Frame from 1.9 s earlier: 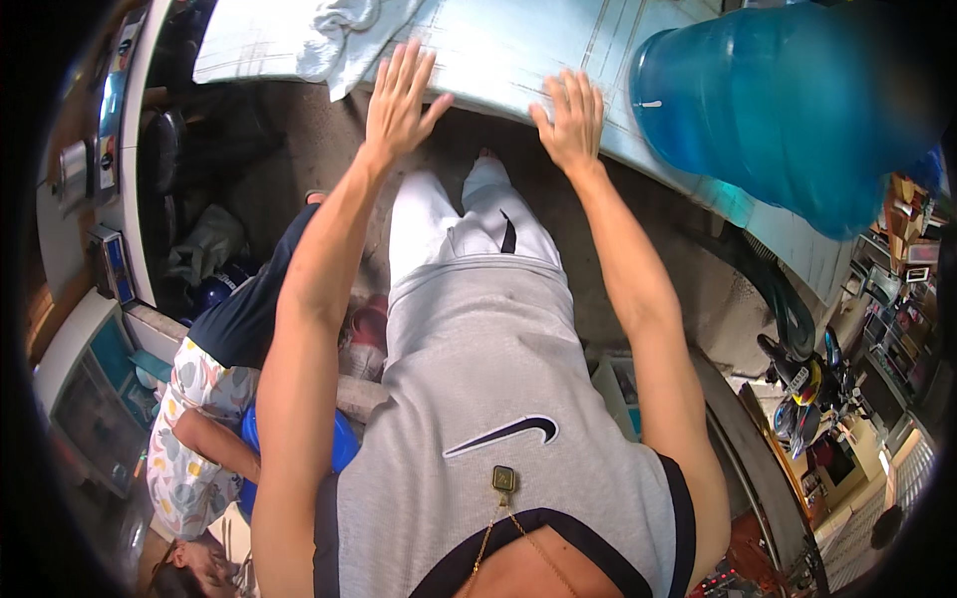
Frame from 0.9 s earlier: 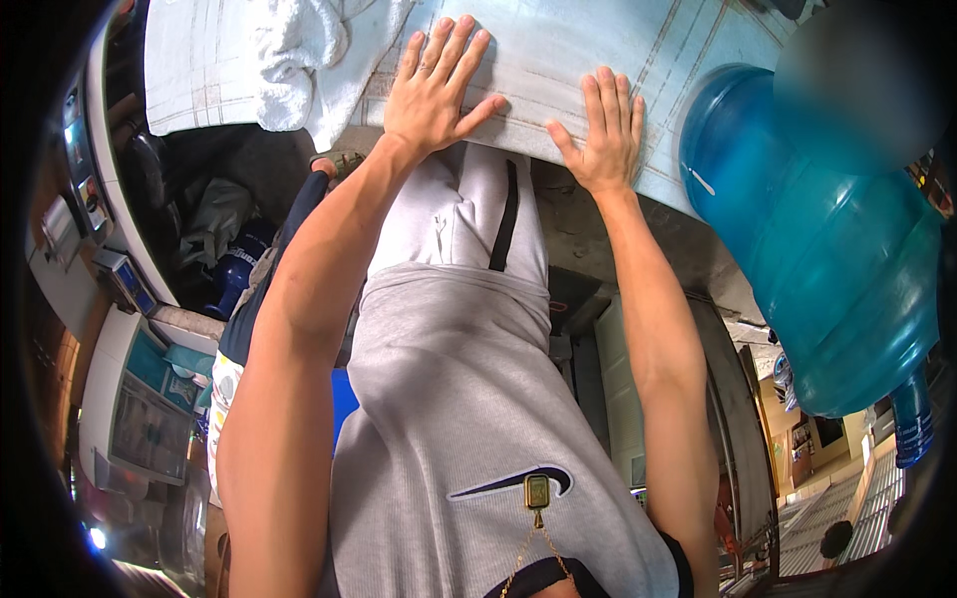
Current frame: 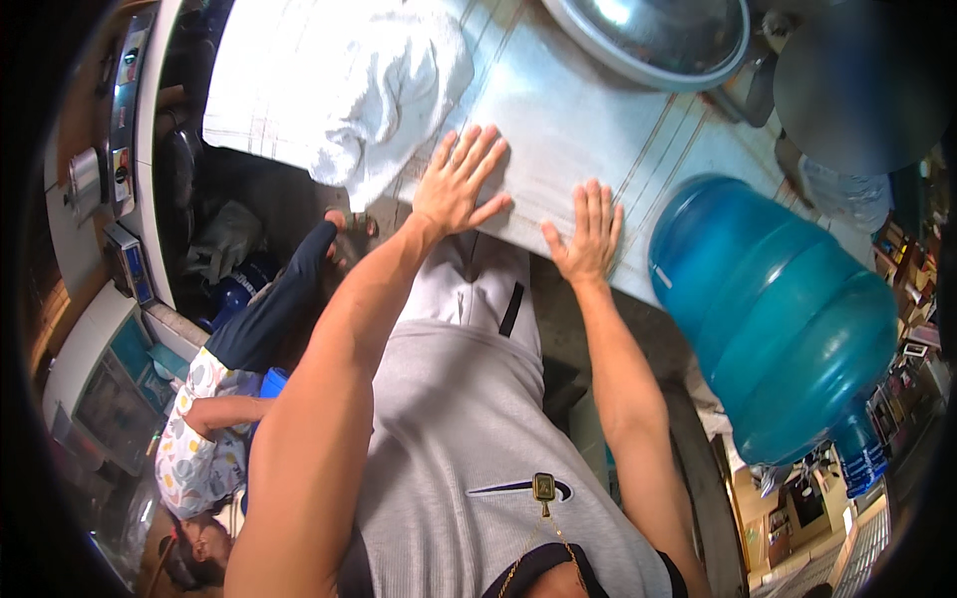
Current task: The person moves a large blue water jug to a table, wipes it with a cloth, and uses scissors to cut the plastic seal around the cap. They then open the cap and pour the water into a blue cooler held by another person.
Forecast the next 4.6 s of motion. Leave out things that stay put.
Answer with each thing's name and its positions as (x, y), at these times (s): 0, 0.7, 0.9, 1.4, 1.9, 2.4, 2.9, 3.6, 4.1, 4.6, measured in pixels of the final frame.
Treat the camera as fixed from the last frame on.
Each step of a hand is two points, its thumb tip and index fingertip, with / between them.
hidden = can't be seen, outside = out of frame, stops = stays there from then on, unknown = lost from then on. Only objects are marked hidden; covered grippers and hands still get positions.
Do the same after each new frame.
left hand: (506, 198)/(500, 141) (500, 192)/(495, 139) (497, 191)/(492, 138) (501, 192)/(490, 140) (507, 188)/(501, 139) (514, 192)/(508, 138) (520, 188)/(512, 136) (522, 188)/(511, 137) (442, 287)/(436, 285) (537, 348)/(539, 347)
right hand: (547, 224)/(580, 187) (542, 218)/(576, 181) (540, 217)/(574, 179) (543, 213)/(571, 181) (552, 198)/(581, 167) (553, 217)/(587, 182) (561, 205)/(593, 172) (561, 203)/(594, 182) (557, 185)/(595, 161) (507, 185)/(525, 149)

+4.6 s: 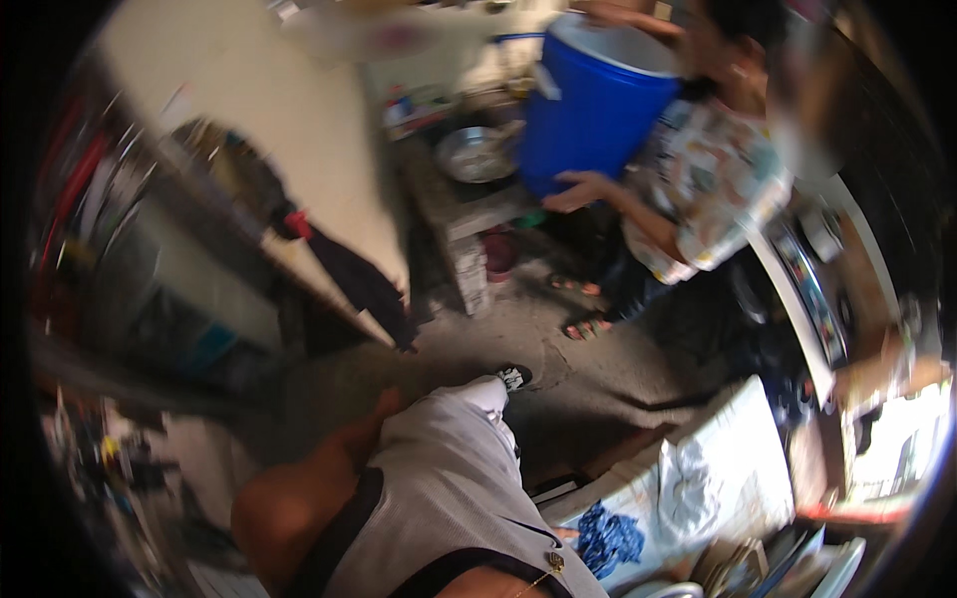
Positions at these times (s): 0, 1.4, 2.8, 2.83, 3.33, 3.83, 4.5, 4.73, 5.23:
blue floral cloth: (609, 538) (611, 545) outside outside outside outside outside outside outside
left hand: (400, 403)/(397, 403) (520, 346)/(530, 342) outside outside outside outside outside outside outside
right hand: (583, 507)/(596, 528) (571, 534)/(574, 558) (441, 576)/(442, 594) (428, 589)/outside outside outside outside outside outside

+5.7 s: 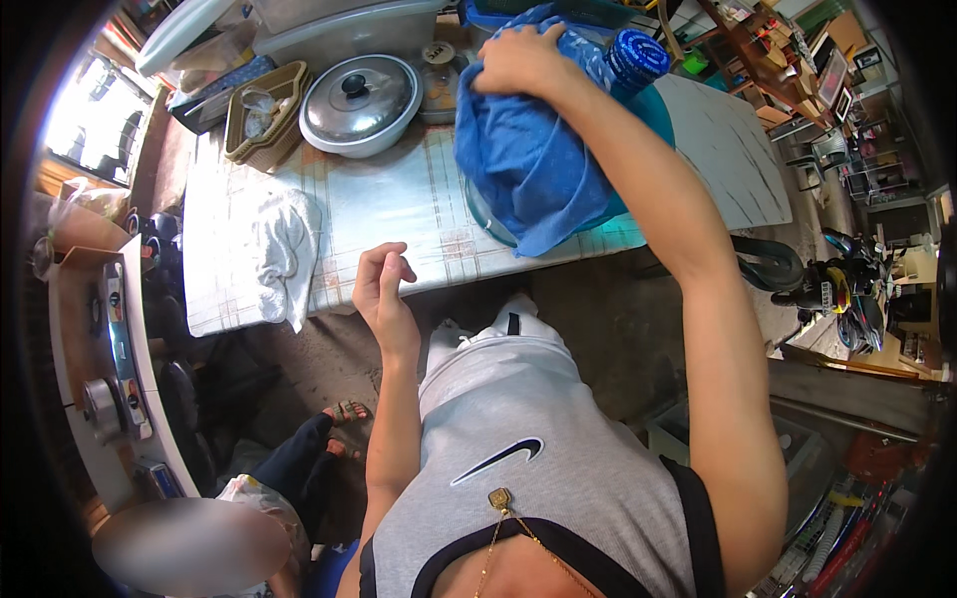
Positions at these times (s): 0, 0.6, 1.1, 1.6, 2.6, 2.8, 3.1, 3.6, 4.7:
blue floral cloth: (531, 157) (653, 191) (656, 75) (601, 44) (556, 272) (521, 274) (470, 235) hidden (379, 233)
left hand: (392, 255)/(403, 249) (463, 136)/(455, 121) (540, 92)/(475, 58) (490, 82)/(447, 63) (520, 210)/(495, 163) (508, 321)/(503, 329) (472, 241)/(474, 232) (450, 128)/(461, 125) (366, 255)/(341, 252)
right hand: (484, 90)/(487, 61) (638, 209)/(642, 171) (566, 57)/(536, 38) (583, 59)/(553, 56) (508, 273)/(517, 240) (480, 289)/(497, 241) (497, 278)/(495, 241) (614, 251)/(612, 236) (598, 234)/(599, 226)

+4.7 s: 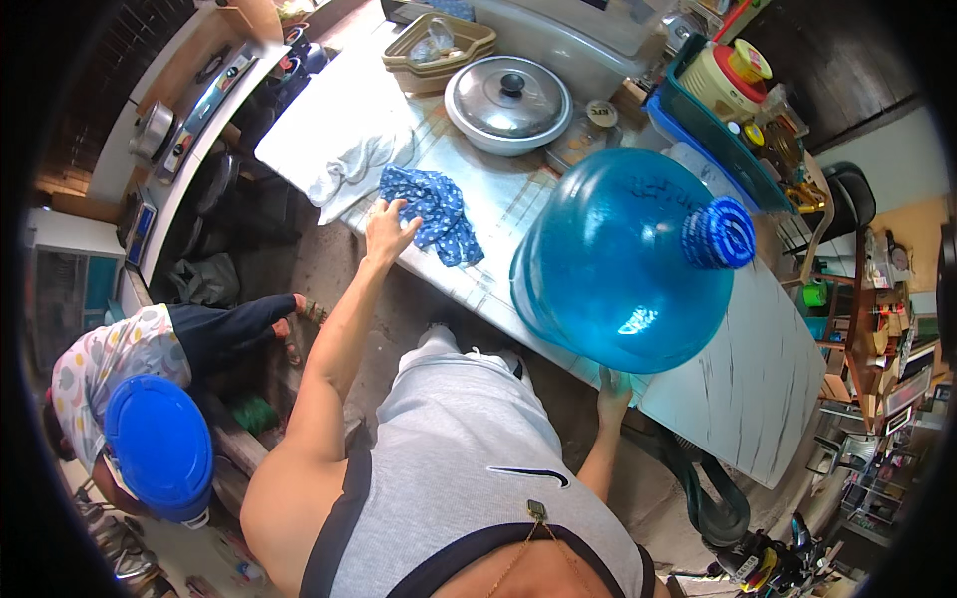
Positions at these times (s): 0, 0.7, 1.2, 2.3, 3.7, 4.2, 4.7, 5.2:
white terry towel: (356, 164) (358, 157) (365, 241) (441, 266) (421, 169) stops
gold-handled scissors: hidden hidden hidden hidden (851, 228) (861, 252) (867, 269) (871, 283)
left hand: (418, 220)/(404, 201) (357, 185)/(347, 162) (375, 306)/(386, 275) (423, 215)/(452, 211) (711, 239)/(705, 215) (701, 229)/(659, 163) (664, 146)/(653, 111) (685, 139)/(699, 118)
right hand: (602, 368)/(611, 363) (531, 389)/(541, 385) (394, 231)/(394, 222) (418, 259)/(427, 229) (729, 280)/(763, 267) (796, 188)/(796, 180) (805, 182)/(804, 175) (873, 274)/(874, 260)

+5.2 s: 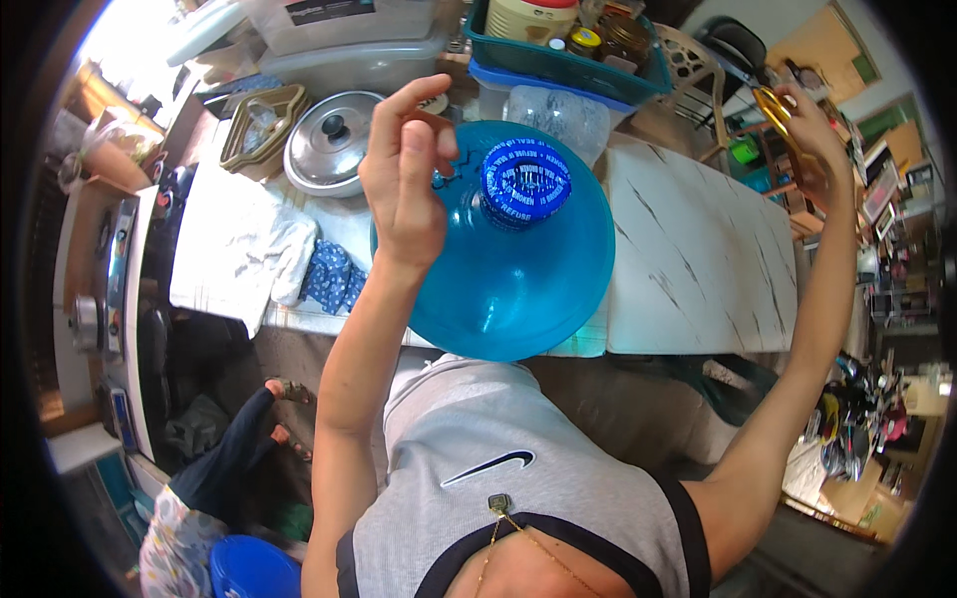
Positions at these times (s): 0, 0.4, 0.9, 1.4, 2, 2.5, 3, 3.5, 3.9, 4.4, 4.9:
gold-handled scissors: (781, 120) (671, 326) (589, 365) (614, 342) (629, 360) (659, 358) (683, 345) (679, 336) (667, 326) (645, 324) (631, 336)
left hand: (416, 123)/(444, 79) (384, 129)/(441, 92) (447, 124)/(486, 118) (450, 127)/(495, 130) (444, 125)/(491, 130) (442, 149)/(486, 124) (522, 223)/(487, 122) (508, 223)/(448, 142) (501, 224)/(433, 139) (499, 225)/(431, 144) (520, 225)/(487, 169)
right hand: (779, 110)/(774, 94) (723, 440)/(650, 307) (667, 493)/(584, 369) (780, 379)/(626, 351) (673, 413)/(645, 375) (657, 401)/(643, 358) (695, 381)/(605, 327) (696, 370)/(563, 338) (676, 353)/(543, 340) (618, 360)/(535, 330) (600, 376)/(533, 335)

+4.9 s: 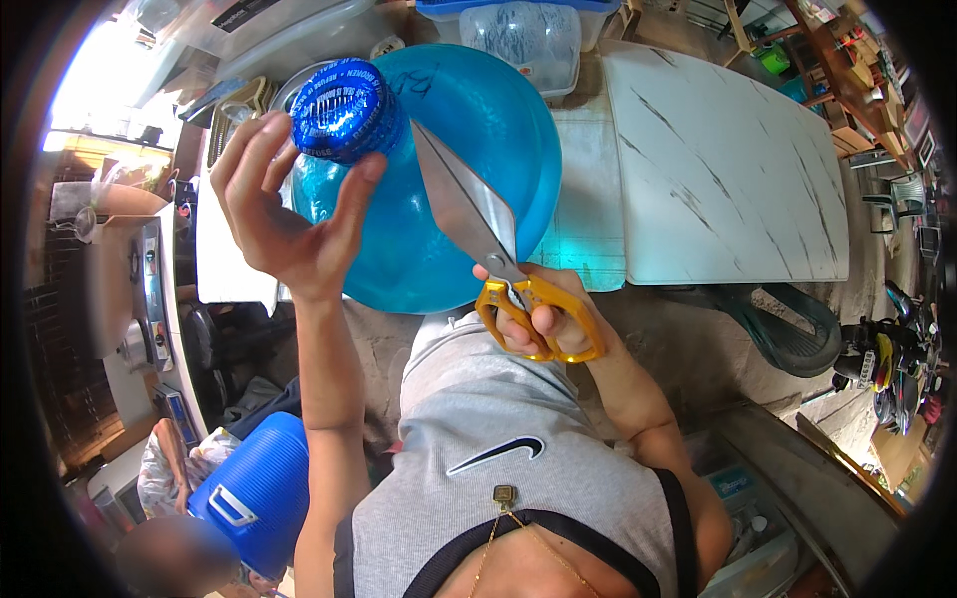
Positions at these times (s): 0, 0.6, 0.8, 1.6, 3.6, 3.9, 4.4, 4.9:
gold-handled scissors: (505, 272) (574, 269) (604, 241) (634, 117) (487, 2) (501, 1) (506, 3) (481, 4)
left hand: (386, 153)/(292, 115) (387, 154)/(382, 130) (430, 140)/(417, 98) (400, 172)/(386, 158) (404, 146)/(376, 165) (418, 147)/(398, 169) (383, 163)/(348, 179) (381, 152)/(347, 151)
right hand: (547, 324)/(474, 275) (652, 355)/(544, 251) (677, 331)/(581, 224) (594, 204)/(616, 89) (513, 28)/outside (516, 27)/outside (517, 18)/outside (480, 32)/outside

